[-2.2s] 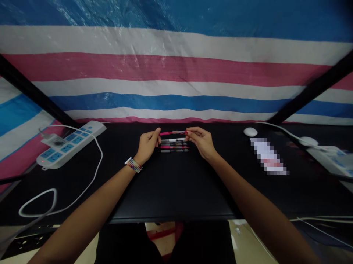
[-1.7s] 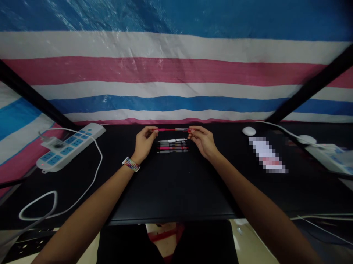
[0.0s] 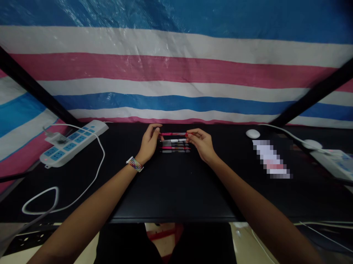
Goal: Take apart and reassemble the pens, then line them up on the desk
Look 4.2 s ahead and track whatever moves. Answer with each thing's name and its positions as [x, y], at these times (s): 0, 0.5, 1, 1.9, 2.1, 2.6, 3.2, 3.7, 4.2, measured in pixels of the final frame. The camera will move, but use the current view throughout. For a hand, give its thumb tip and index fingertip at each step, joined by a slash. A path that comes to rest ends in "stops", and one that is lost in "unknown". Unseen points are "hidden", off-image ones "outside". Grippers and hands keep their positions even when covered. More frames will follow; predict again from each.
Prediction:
left hand: [161, 130]/[161, 126] [161, 127]/[161, 139] [166, 131]/[166, 136] [167, 133]/[166, 131] [167, 132]/[166, 131] [167, 133]/[165, 130] [167, 134]/[166, 131] stops
right hand: [187, 134]/[188, 132] [186, 133]/[186, 131] [189, 132]/[189, 130] [191, 130]/[182, 128] stops

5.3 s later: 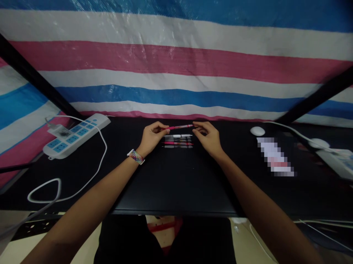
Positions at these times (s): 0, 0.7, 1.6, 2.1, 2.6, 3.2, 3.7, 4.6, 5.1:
red pen: [179, 127] [179, 132] [178, 134] stops
left hand: [171, 130]/[168, 129] [167, 130]/[170, 129] [166, 132]/[169, 133] [166, 132]/[169, 134] [166, 133]/[168, 134] [166, 133]/[168, 135] [166, 132]/[168, 135] [164, 126]/[168, 128] [163, 126]/[166, 128]
right hand: [193, 129]/[192, 124] [193, 133]/[188, 131] [193, 135]/[186, 134] [191, 136]/[187, 137] [190, 137]/[187, 137] [191, 137]/[187, 137] [190, 137]/[186, 138] [191, 132]/[187, 127] [189, 132]/[185, 127]

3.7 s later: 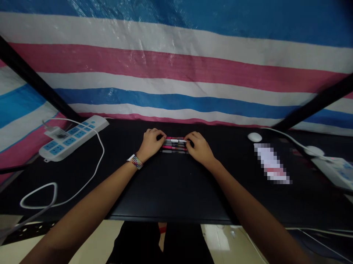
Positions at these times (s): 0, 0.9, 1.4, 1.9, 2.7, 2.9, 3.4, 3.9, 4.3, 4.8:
red pen: [175, 138] [176, 138] [175, 140] [175, 148] stops
white pen: [175, 141] [175, 141] [174, 143] [174, 151] stops
gray pen: [175, 144] [175, 144] [175, 147] [174, 155] stops
red pen: [175, 148] [175, 148] [175, 150] [175, 160] [173, 162] [173, 162] [176, 162] stops
dark gray pen: [175, 152] [175, 152] [175, 154] [175, 164] [173, 167] [174, 167] [180, 159] [177, 133] stops
left hand: [164, 137]/[166, 139] [162, 130]/[166, 132] [161, 131]/[164, 132] [160, 139]/[165, 142] [163, 143]/[166, 146] [161, 141]/[167, 144] [164, 140]/[172, 138] [169, 132]/[171, 130] [169, 132]/[172, 132] [166, 127]/[164, 137]
right hand: [188, 141]/[184, 142] [189, 137]/[185, 132] [187, 137]/[183, 132] [188, 146]/[183, 142] [183, 172]/[177, 169] [184, 172]/[178, 167] [186, 157]/[185, 158] [186, 130]/[185, 131] stops

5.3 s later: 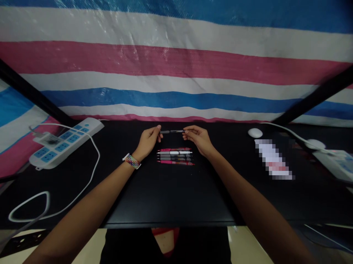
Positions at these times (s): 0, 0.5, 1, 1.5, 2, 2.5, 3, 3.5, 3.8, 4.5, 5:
left hand: [162, 126]/[162, 133] [159, 127]/[157, 128] [157, 128]/[156, 125] [158, 128]/[157, 125] [158, 128]/[157, 125] [157, 128]/[156, 125] [160, 129]/[160, 126] [159, 124]/[157, 137] [163, 129]/[161, 128] [161, 133]/[162, 123] [163, 129]/[162, 136]
right hand: [183, 131]/[184, 129] [188, 127]/[189, 126] [192, 126]/[192, 125] [190, 126]/[191, 125] [191, 126]/[191, 125] [191, 126]/[192, 125] [186, 128]/[186, 127] [184, 131]/[183, 129] stops

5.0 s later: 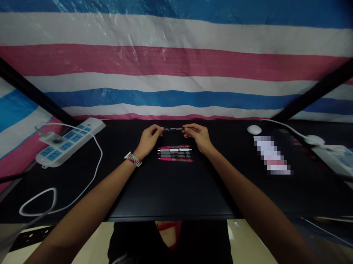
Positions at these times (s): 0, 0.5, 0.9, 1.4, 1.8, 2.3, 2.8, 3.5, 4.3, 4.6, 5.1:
left hand: [163, 127]/[162, 134] [164, 129]/[164, 127] [163, 128]/[163, 126] [165, 129]/[164, 127] [165, 129]/[164, 126] [166, 130]/[165, 127] [164, 127]/[164, 137] [168, 133]/[166, 130] [168, 133]/[168, 129] stops
right hand: [184, 128]/[183, 127] [184, 128]/[184, 125] [189, 126]/[180, 124] [189, 126]/[183, 124] [189, 127]/[184, 124] [186, 125]/[183, 122] [184, 126]/[182, 125] [188, 124]/[183, 123] [186, 123]/[182, 123] [184, 125]/[182, 124] [189, 122]/[182, 124]

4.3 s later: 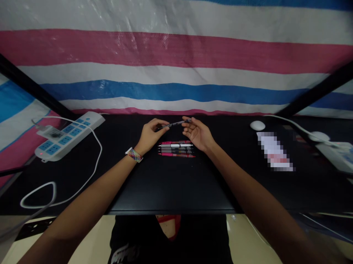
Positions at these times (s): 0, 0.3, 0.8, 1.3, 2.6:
dark gray pen: [174, 124] [176, 125] [177, 124] [177, 124] [176, 139]
left hand: [169, 128]/[169, 124] [169, 126]/[170, 127] [170, 128]/[170, 126] [170, 129]/[169, 126] [167, 138]/[170, 139]
right hand: [188, 118]/[183, 118] [186, 119]/[184, 119] [191, 117]/[184, 119] [189, 118]/[184, 118] [184, 138]/[181, 138]

